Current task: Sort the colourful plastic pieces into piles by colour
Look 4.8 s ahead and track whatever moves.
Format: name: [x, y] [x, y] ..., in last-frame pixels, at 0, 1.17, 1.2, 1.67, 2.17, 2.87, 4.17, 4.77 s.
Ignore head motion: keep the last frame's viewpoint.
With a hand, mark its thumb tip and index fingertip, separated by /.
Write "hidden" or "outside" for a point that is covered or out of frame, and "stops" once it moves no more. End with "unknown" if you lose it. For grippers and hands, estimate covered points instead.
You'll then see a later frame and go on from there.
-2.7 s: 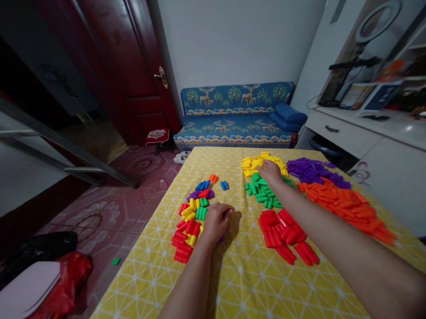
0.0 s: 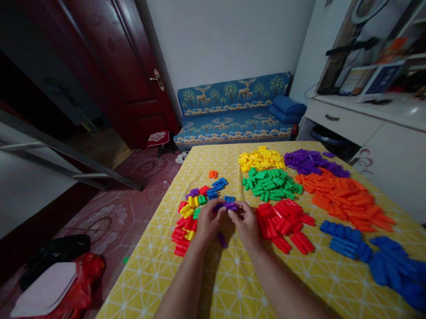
purple plastic piece: [232, 206] [314, 160] [314, 159] hidden hidden hidden hidden hidden
purple plastic piece: [218, 207] [218, 207] [218, 207] [217, 202] [224, 209] [238, 250] stops
blue plastic piece: [230, 199] [230, 199] [230, 199] [230, 199] [230, 199] [228, 201] [261, 218] [352, 240]
left hand: [225, 207]/[225, 203] [220, 207]/[223, 200] [220, 207]/[223, 200] [218, 207]/[219, 197] [227, 211]/[225, 217] [228, 214]/[236, 204] [225, 208]/[228, 206] [226, 207]/[228, 206]
right hand: [230, 210]/[232, 204] [324, 143]/[323, 142] [324, 144]/[323, 143] [292, 167]/[295, 163] [229, 217]/[228, 205] [231, 221]/[230, 229] [266, 220]/[268, 211] [344, 239]/[344, 224]

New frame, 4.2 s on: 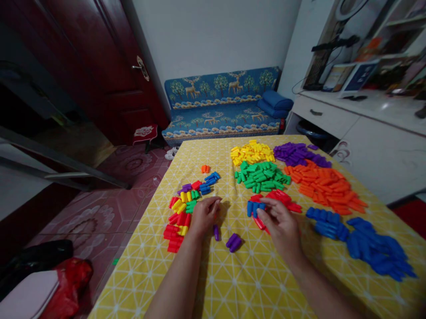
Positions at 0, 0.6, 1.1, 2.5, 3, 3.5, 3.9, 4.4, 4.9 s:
purple plastic piece: [234, 242] [234, 242] [234, 242] [243, 208] [308, 148] hidden hidden hidden hidden
purple plastic piece: [217, 233] [217, 233] [217, 233] [239, 200] hidden hidden hidden hidden hidden
blue plastic piece: [256, 209] [334, 224] hidden hidden hidden hidden hidden hidden hidden
left hand: [219, 202]/[222, 200] [219, 201]/[221, 200] [218, 200]/[221, 199] [215, 198]/[220, 199] [214, 196]/[220, 198] [214, 197]/[220, 198] [215, 197]/[218, 198] [204, 189]/[204, 177] [205, 183]/[212, 176]
right hand: [259, 210]/[261, 202] [327, 223]/[327, 210] [272, 240]/[264, 228] [241, 197]/[237, 197] [316, 126]/[303, 133] [328, 117]/[307, 125] [245, 192]/[232, 195] [235, 201]/[224, 203] [233, 201]/[222, 204]

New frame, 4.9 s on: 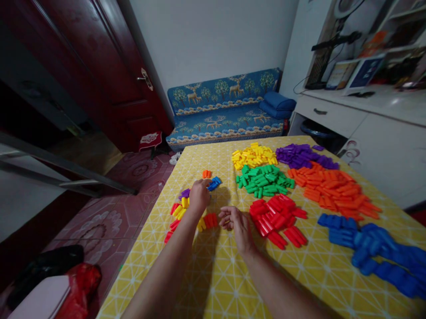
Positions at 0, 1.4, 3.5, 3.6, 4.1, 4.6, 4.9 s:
blue plastic piece: hidden [230, 208] [290, 210] [322, 214] hidden hidden hidden
blue plastic piece: [215, 183] [215, 205] [217, 207] [218, 206] [220, 206] [224, 212] [224, 216]
left hand: [205, 188]/[212, 182] [225, 207]/[231, 208] [212, 209]/[219, 197] [215, 207]/[220, 198] [223, 211]/[221, 199] [222, 206]/[225, 216] [219, 206]/[222, 218]
right hand: [233, 208]/[222, 210] [228, 211]/[226, 206] [296, 212]/[292, 205] [330, 209]/[328, 205] [328, 210]/[324, 205] [231, 225]/[225, 207] [229, 223]/[219, 206]

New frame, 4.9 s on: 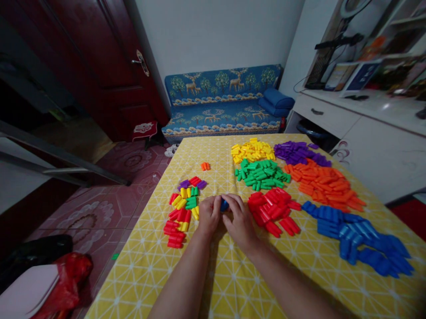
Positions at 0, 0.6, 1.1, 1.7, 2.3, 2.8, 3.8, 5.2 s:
blue plastic piece: [224, 206] [256, 206] [341, 215] hidden hidden hidden hidden hidden
orange plastic piece: [206, 166] [206, 166] [206, 166] [206, 166] [200, 170] [196, 173] [212, 182] [227, 196]
orange plastic piece: hidden hidden hidden hidden [209, 207] [209, 207] [230, 193] [327, 171]
left hand: [219, 197]/[221, 209] [218, 197]/[225, 198] [217, 196]/[224, 198] [213, 193]/[218, 192] [208, 172]/[213, 163] [195, 178]/[201, 175] [210, 180]/[215, 178] [230, 193]/[228, 187]
right hand: [229, 213]/[220, 196] [256, 208]/[254, 195] [332, 212]/[336, 203] [227, 210]/[217, 198] [226, 203]/[220, 202] [225, 203]/[220, 203] [230, 197]/[229, 189] [321, 169]/[321, 167]

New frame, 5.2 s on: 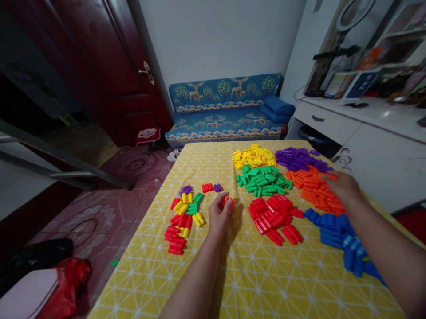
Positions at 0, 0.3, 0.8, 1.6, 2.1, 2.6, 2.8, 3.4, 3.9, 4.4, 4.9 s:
red plastic piece: [208, 188] [208, 188] [208, 188] [208, 188] [208, 188] [222, 190] [230, 199] [230, 212] [271, 216] hidden hidden
bunch of mixed-colour plastic pieces: [183, 219] [183, 219] [183, 219] [183, 219] [183, 219] [183, 219] [183, 219] [183, 219] [183, 219] [184, 222] [199, 210]
left hand: [231, 199]/[229, 193] [227, 197]/[229, 194] [234, 201]/[231, 192] [222, 198]/[222, 191] [213, 197]/[216, 183] [213, 195]/[214, 186] [217, 201]/[218, 192] [222, 203]/[225, 197] [222, 205]/[225, 199] [173, 208]/[174, 202] [193, 198]/[188, 189]
right hand: [323, 176]/[323, 174] [292, 179]/[290, 174] [242, 201]/[233, 195] [251, 193]/[249, 187] [228, 210]/[224, 204] [229, 209]/[227, 202] [229, 209]/[228, 196] [236, 211]/[232, 200] [265, 211]/[265, 202] [229, 226]/[223, 219] [228, 226]/[223, 220]

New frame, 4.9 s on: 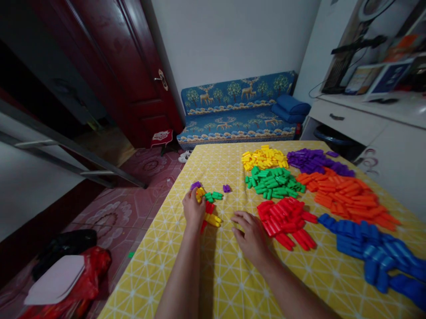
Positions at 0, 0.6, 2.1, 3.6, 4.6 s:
bunch of mixed-colour plastic pieces: [208, 209] [209, 209] [203, 211] [209, 199] [210, 196]
red plastic piece: hidden hidden [239, 215] [231, 210] [231, 210]
yellow plastic piece: hidden hidden [225, 207] [238, 216] [225, 218]
left hand: [203, 197]/[197, 188] [202, 201]/[200, 191] [233, 209]/[232, 204] [216, 218]/[220, 208] [213, 203]/[211, 198]
right hand: [237, 226]/[231, 220] [237, 226]/[231, 222] [238, 220]/[240, 208] stops

